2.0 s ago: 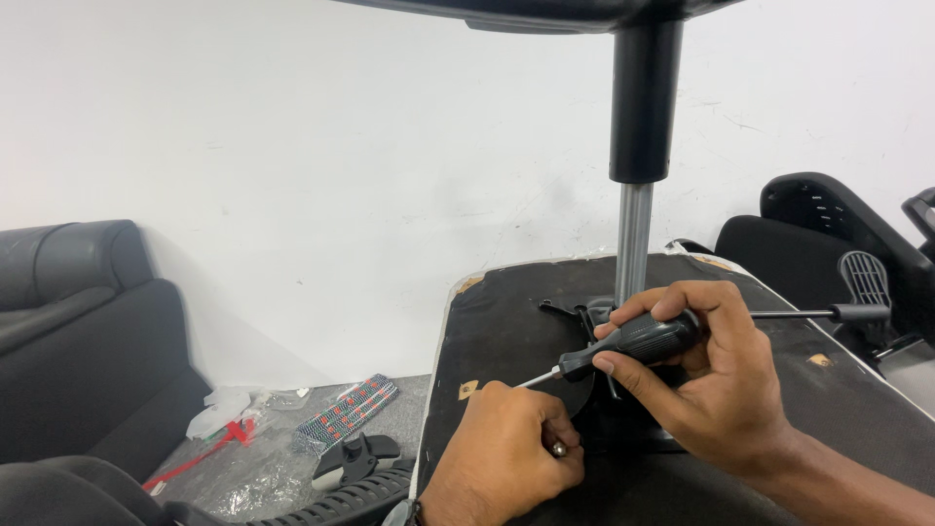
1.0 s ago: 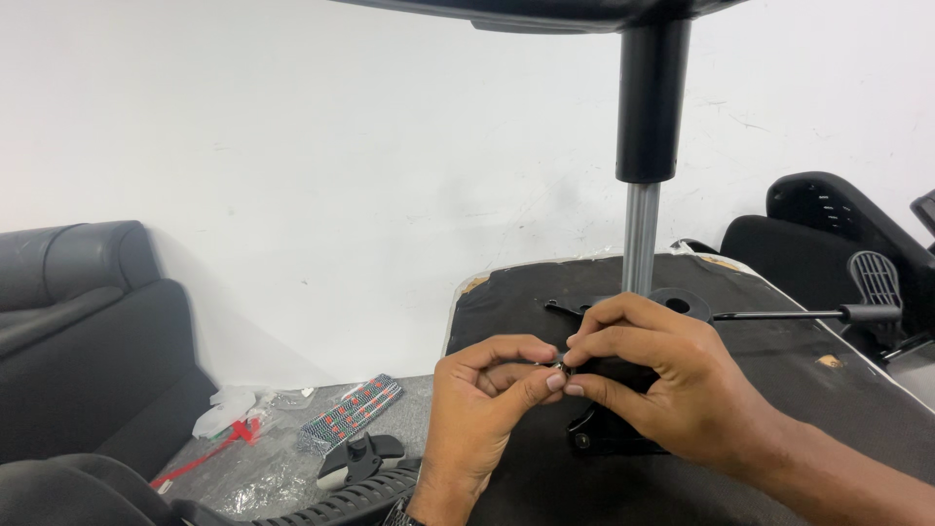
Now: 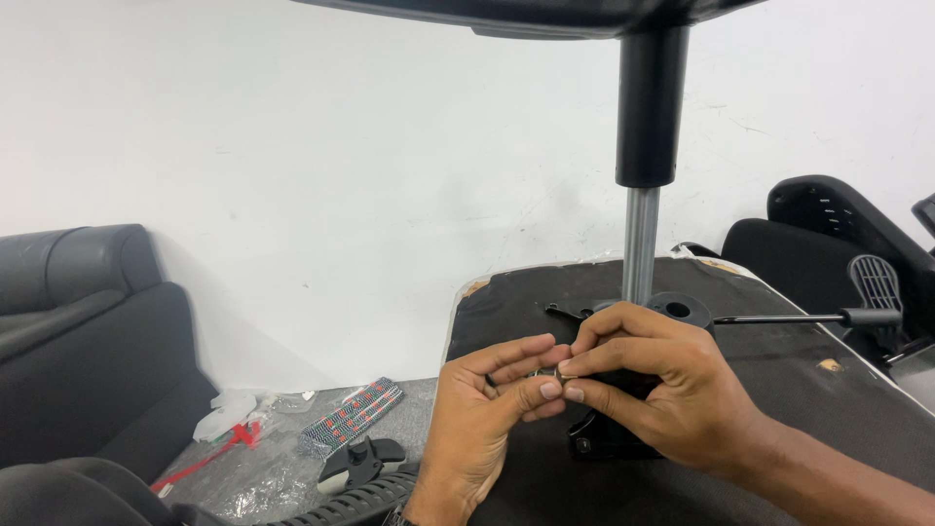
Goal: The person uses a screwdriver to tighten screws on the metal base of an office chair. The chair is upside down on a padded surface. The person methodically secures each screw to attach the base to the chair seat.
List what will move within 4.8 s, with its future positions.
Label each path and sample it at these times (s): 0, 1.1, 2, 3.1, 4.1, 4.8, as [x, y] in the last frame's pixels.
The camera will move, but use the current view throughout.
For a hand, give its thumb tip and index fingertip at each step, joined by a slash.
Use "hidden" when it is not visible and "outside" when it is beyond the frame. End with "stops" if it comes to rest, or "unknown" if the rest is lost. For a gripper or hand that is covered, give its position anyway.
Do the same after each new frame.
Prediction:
black-handled screwdriver: [617, 380] [582, 358] [538, 392] [764, 287] [862, 302] [836, 320]
left hand: [552, 376]/[552, 336] [530, 396]/[522, 368] outside [632, 488]/[581, 400] [778, 452]/[763, 443] [770, 452]/[747, 443]
right hand: [570, 395]/[569, 379] [571, 390]/[573, 373] [588, 412]/[580, 403] [807, 262]/[818, 209] [904, 241]/[922, 177] [835, 281]/[843, 201]

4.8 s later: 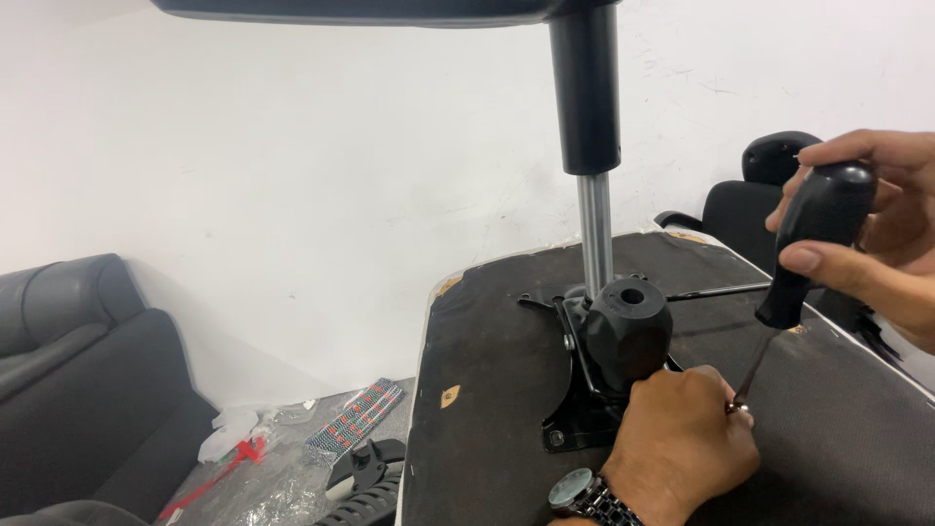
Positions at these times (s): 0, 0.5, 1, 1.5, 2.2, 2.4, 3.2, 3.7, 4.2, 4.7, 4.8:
black-handled screwdriver: [792, 285] [785, 280] [799, 281] [805, 275] [810, 277] [808, 279] [809, 276] [801, 282] [803, 281] [785, 311] [778, 347]
left hand: [744, 421]/[723, 413] [747, 421]/[728, 407] [749, 426]/[730, 417] [748, 430]/[731, 417] [746, 429]/[727, 418] [745, 430]/[726, 416] [746, 432]/[728, 420] [750, 431]/[719, 426] [748, 434]/[722, 421] [743, 433]/[718, 417] [739, 440]/[719, 424]
right hand: [786, 246]/[789, 165] [793, 236]/[790, 170] [823, 224]/[809, 165] [827, 201]/[824, 160] [850, 203]/[853, 159] [855, 206]/[846, 172] [843, 211]/[838, 158] [816, 224]/[830, 166] [830, 224]/[844, 170] [820, 331]/[846, 290] [808, 385]/[817, 343]

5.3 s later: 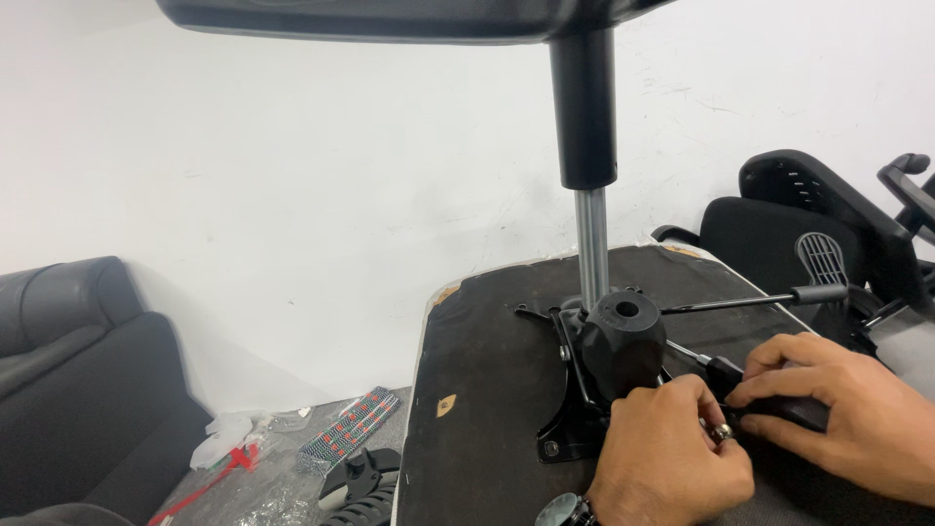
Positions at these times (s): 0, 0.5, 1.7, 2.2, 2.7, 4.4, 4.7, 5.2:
black-handled screwdriver: [745, 387] [717, 378] [719, 381] [713, 382] [732, 390] [741, 377] [735, 379] [733, 384]
brass-coloured screw: [719, 431] [716, 446] [716, 436] [714, 417] [732, 456] hidden hidden hidden
left hand: [721, 448]/[712, 439] [720, 460]/[708, 445] [715, 451]/[708, 444] [721, 431]/[702, 426] [743, 470]/[708, 492] unknown
right hand: [743, 429]/[734, 406] [726, 446]/[717, 424] [726, 428]/[728, 417] [736, 423]/[730, 393] [725, 423]/[726, 397] [737, 409]/[735, 383] [746, 411]/[724, 381] [743, 417]/[724, 385]

